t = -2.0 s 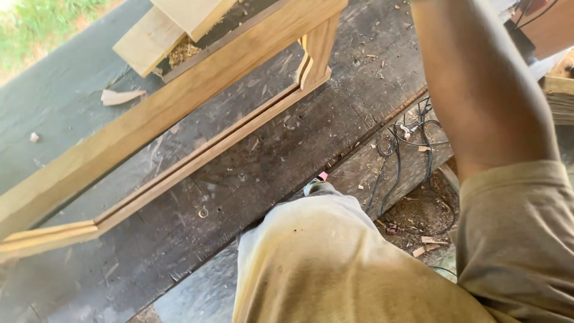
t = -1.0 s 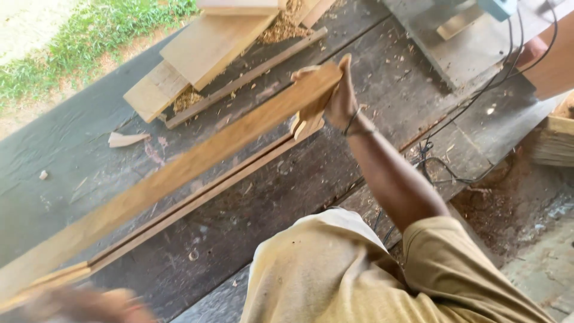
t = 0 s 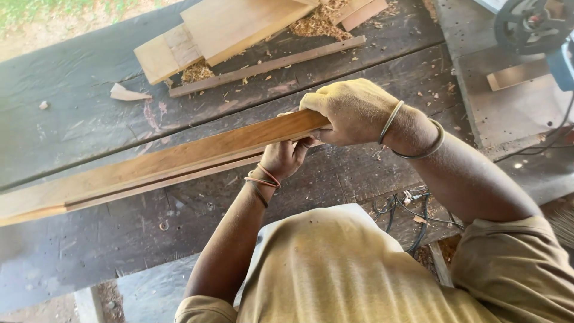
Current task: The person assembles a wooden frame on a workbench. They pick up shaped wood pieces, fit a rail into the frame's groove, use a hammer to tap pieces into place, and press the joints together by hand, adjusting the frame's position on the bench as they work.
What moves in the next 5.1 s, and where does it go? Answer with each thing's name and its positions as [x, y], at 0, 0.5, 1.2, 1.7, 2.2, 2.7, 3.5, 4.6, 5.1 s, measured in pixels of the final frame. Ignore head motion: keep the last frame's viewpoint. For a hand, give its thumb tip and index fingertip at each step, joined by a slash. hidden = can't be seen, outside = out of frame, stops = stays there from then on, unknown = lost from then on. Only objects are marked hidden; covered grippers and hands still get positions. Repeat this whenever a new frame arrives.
wooden door frame: [175, 166] [174, 171] [156, 174] [161, 174] [157, 175] [167, 168] [172, 173] [172, 170] [172, 168]
left hand: [315, 140]/[307, 123] [321, 136]/[320, 129] [328, 139]/[327, 133] [332, 139]/[329, 133] [332, 140]/[330, 135] [304, 176]/[300, 145] [229, 206]/[196, 187] [225, 232]/[186, 225] [225, 231]/[186, 224]
right hand: [312, 139]/[310, 113] [322, 138]/[322, 109] [324, 136]/[327, 111] [326, 137]/[331, 112] [327, 137]/[332, 111] [331, 136]/[334, 107] [329, 145]/[328, 100] [293, 126]/[292, 92] [294, 108]/[294, 96]

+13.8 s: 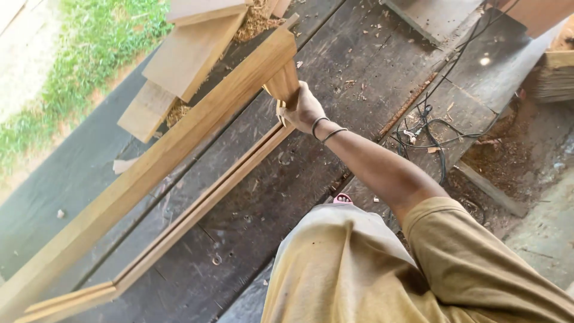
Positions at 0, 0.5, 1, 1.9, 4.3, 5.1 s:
wooden door frame: [170, 170] [203, 172] [256, 162] [285, 138] [313, 118] [306, 122]
right hand: [280, 110]/[294, 84] [317, 109]/[333, 96] [352, 99]/[368, 68] [372, 62]/[382, 36] [428, 78]/[428, 75] [432, 36]/[444, 29]

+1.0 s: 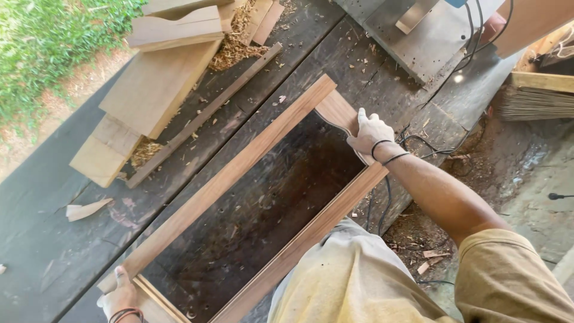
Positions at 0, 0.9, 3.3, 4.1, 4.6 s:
wooden door frame: [251, 206] [281, 178] [308, 157] [301, 160] [297, 162]
left hand: [119, 266]/[101, 305] [153, 236]/[143, 271] unknown
right hand: [350, 140]/[364, 108] [367, 99]/[376, 71] [423, 112]/[422, 108] [427, 74]/[439, 67] [372, 88]/[386, 63]

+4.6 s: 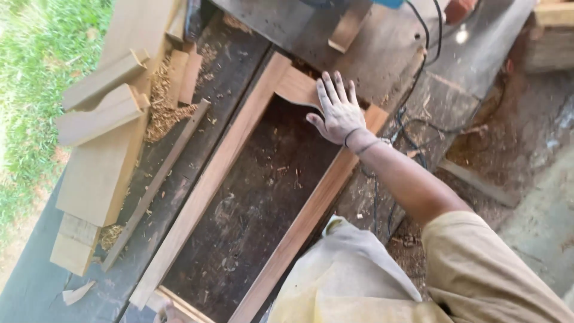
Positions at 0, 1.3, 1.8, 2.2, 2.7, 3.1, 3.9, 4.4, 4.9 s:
wooden door frame: [253, 197] [233, 188] [239, 180] [239, 180] [240, 175] [245, 176] [253, 188] stops
left hand: [165, 294]/[169, 302] [250, 131]/[216, 107] [261, 114]/[241, 101] [262, 114]/[243, 100] [261, 89]/[242, 85] [264, 91]/[246, 87] [266, 96]/[248, 91] [269, 98]/[249, 94] [262, 97]/[250, 89]
right hand: [308, 111]/[321, 74] [271, 94]/[288, 62] [272, 103]/[291, 76] [272, 105]/[291, 77] [275, 103]/[289, 74] [273, 103]/[287, 74] [341, 170]/[351, 176] [335, 156]/[355, 180] [336, 151]/[346, 176]

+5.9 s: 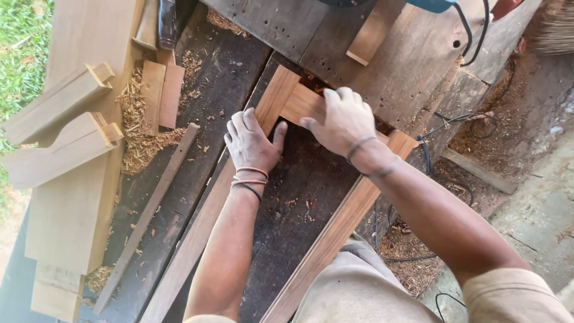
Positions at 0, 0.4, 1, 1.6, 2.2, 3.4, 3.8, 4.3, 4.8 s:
left hand: [283, 123]/[250, 110] [279, 127]/[254, 114] stops
right hand: [305, 121]/[327, 91] [295, 118]/[314, 88] [296, 121]/[313, 88] [297, 165]/[298, 155] [281, 196]/[280, 168] [261, 184]/[287, 141] [263, 175]/[285, 137] [267, 171]/[287, 141] [277, 171]/[287, 147]

